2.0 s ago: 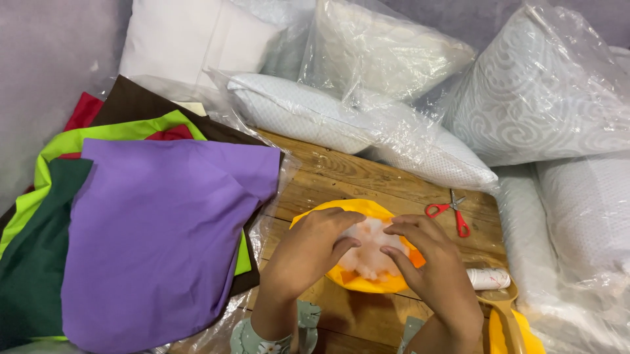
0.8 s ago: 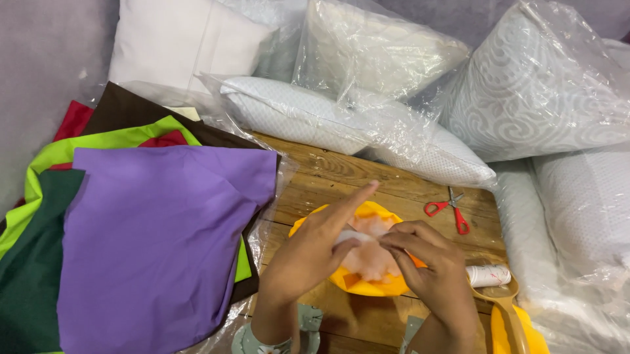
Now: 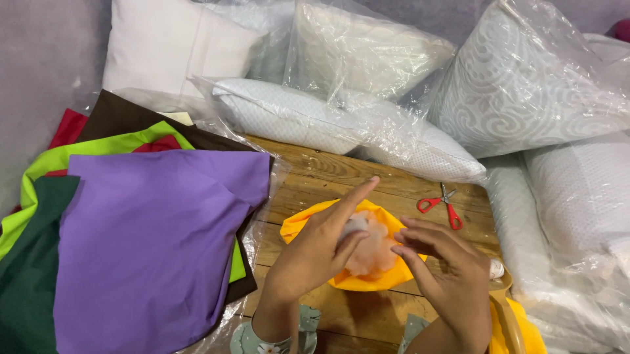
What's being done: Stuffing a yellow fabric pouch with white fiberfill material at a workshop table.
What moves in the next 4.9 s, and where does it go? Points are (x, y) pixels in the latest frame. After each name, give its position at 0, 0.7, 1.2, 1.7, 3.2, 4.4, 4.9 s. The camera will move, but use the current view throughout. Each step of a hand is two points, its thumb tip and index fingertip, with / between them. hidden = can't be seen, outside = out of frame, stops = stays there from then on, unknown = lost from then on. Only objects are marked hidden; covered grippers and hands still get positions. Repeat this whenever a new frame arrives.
small white fiberfill tuft: (352, 227) (364, 235) (359, 227) (355, 236) (362, 251) hidden hidden
left hand: (359, 234)/(375, 182) (334, 233)/(365, 227) (326, 227)/(340, 214) (349, 233)/(354, 234) (340, 224)/(341, 222) (307, 330)/(296, 301) (305, 333)/(296, 301)
right hand: (391, 249)/(397, 234) (406, 240)/(397, 236) (400, 241)/(400, 217) (373, 239)/(367, 238) (411, 263)/(410, 246) (340, 265)/(338, 244) (351, 270)/(355, 246)

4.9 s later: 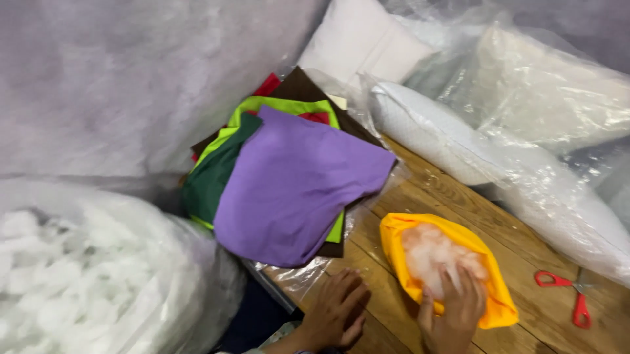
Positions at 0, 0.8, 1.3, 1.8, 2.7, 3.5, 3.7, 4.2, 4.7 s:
large white fiberfill clump: hidden hidden hidden hidden (105, 267) (451, 288) (504, 277) (484, 244) (463, 228)
left hand: (362, 319)/(367, 288) (354, 313)/(358, 281) outside/(367, 345) unknown
right hand: (429, 291)/(443, 272) outside/(144, 340) outside/(32, 326) outside/(112, 323) (118, 305)/(103, 302) (471, 331)/(479, 325) (491, 321)/(501, 311) (513, 288)/(508, 289) (491, 295)/(488, 300)

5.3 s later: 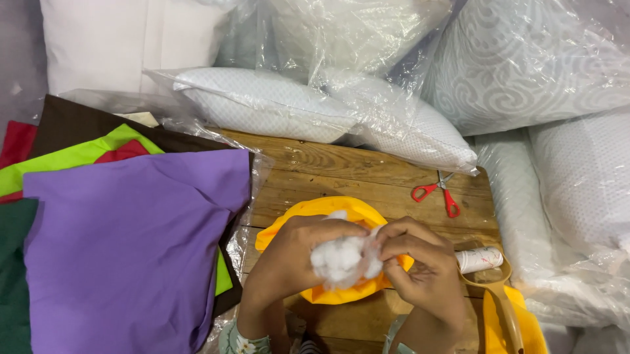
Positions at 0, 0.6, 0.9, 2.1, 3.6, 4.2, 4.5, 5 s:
large white fiberfill clump: (343, 258) (315, 266) (328, 227) (323, 233) (234, 230) (294, 214) (304, 239) (206, 231)
left hand: (359, 271)/(366, 236) (316, 277)/(336, 250) (312, 237)/(315, 223) (320, 239)/(320, 214) (247, 204)/(250, 200) (308, 194)/(297, 186) (298, 217)/(299, 207) (200, 212)/(194, 203)
right hand: (385, 251)/(381, 260) (357, 269)/(350, 259) (352, 254)/(349, 230) (358, 251)/(355, 247) (369, 250)/(361, 246) (374, 283)/(370, 264) (364, 264)/(340, 232) (407, 242)/(395, 227)

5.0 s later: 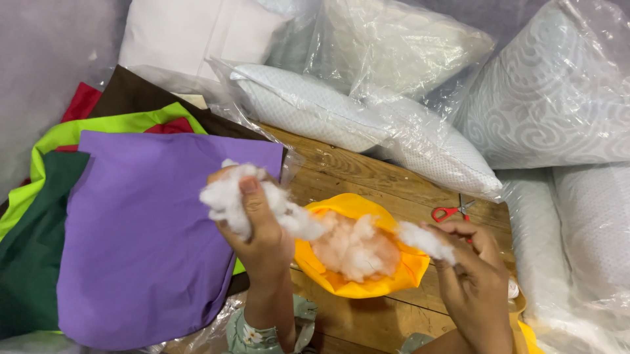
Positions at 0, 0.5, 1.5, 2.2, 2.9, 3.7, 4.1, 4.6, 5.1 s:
large white fiberfill clump: (251, 202) (318, 205) (372, 218) (259, 187) (319, 191) (387, 224) (339, 213) (329, 215) (352, 210)
left hand: (253, 181)/(246, 173) (346, 196)/(328, 179) (382, 210)/(390, 193) (266, 174)/(252, 170) (331, 189)/(321, 165) (401, 228)/(408, 218) (340, 190)/(350, 202) (333, 185)/(347, 189) (355, 187)/(362, 177)
right hand: (435, 248)/(426, 231) (327, 252)/(322, 244) (378, 270)/(396, 239) (433, 261)/(441, 264) (377, 249)/(374, 247) (394, 250)/(406, 239) (422, 266)/(417, 266) (333, 243)/(334, 244) (377, 263)/(402, 233)

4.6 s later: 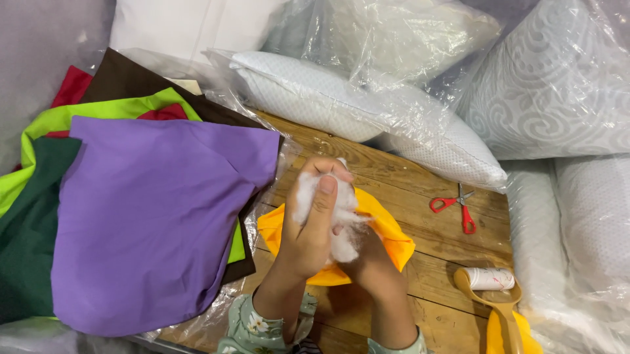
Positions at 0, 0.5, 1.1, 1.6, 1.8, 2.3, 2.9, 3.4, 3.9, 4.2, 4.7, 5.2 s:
large white fiberfill clump: (325, 208) (349, 203) (380, 237) (309, 234) (341, 251) (346, 242) (368, 248) (309, 218) (374, 248) (365, 254) (374, 241) (316, 236)
left hand: (329, 178)/(344, 181) (352, 180)/(359, 170) (392, 257)/(402, 204) (325, 234)/(332, 218) (331, 252)/(357, 232) (347, 255)/(358, 199) (322, 239)/(328, 237) (288, 217)/(294, 212) (365, 251)/(379, 242) (356, 245)/(351, 251) (355, 247)/(357, 251) (291, 225)/(299, 186)
right hand: (331, 236)/(332, 237) (374, 256)/(399, 227) (420, 244)/(417, 245) (399, 248)/(402, 247) (368, 244)/(355, 237) (353, 271)/(361, 240) (419, 253)/(401, 246) (355, 245)/(338, 238) (378, 281)/(419, 227) (399, 258)/(397, 257) (399, 245)/(409, 246) (324, 261)/(313, 240)

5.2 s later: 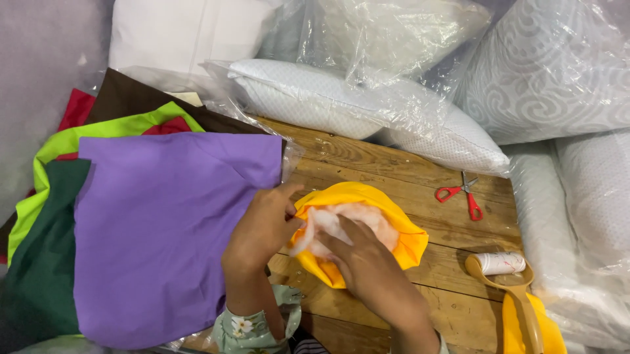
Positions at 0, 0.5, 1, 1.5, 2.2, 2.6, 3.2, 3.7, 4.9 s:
yellow fabric pouch: (356, 234) (341, 232) (330, 230) (355, 235) (362, 240) (379, 260) (377, 239) (365, 237) (366, 258)
left hand: (300, 223)/(305, 184) (288, 210)/(295, 208) (294, 213)/(308, 199) (300, 205)/(318, 194) (309, 219)/(336, 211) (336, 236)/(356, 210) (332, 218)/(338, 207) (352, 238)/(368, 225) (339, 236)/(343, 216)
right hand: (334, 255)/(322, 235) (390, 258)/(380, 225) (403, 244)/(399, 257) (456, 254)/(442, 233) (463, 254)/(441, 252) (449, 274)/(455, 250) (446, 247)/(454, 236) (343, 263)/(347, 257) (406, 276)/(402, 258)

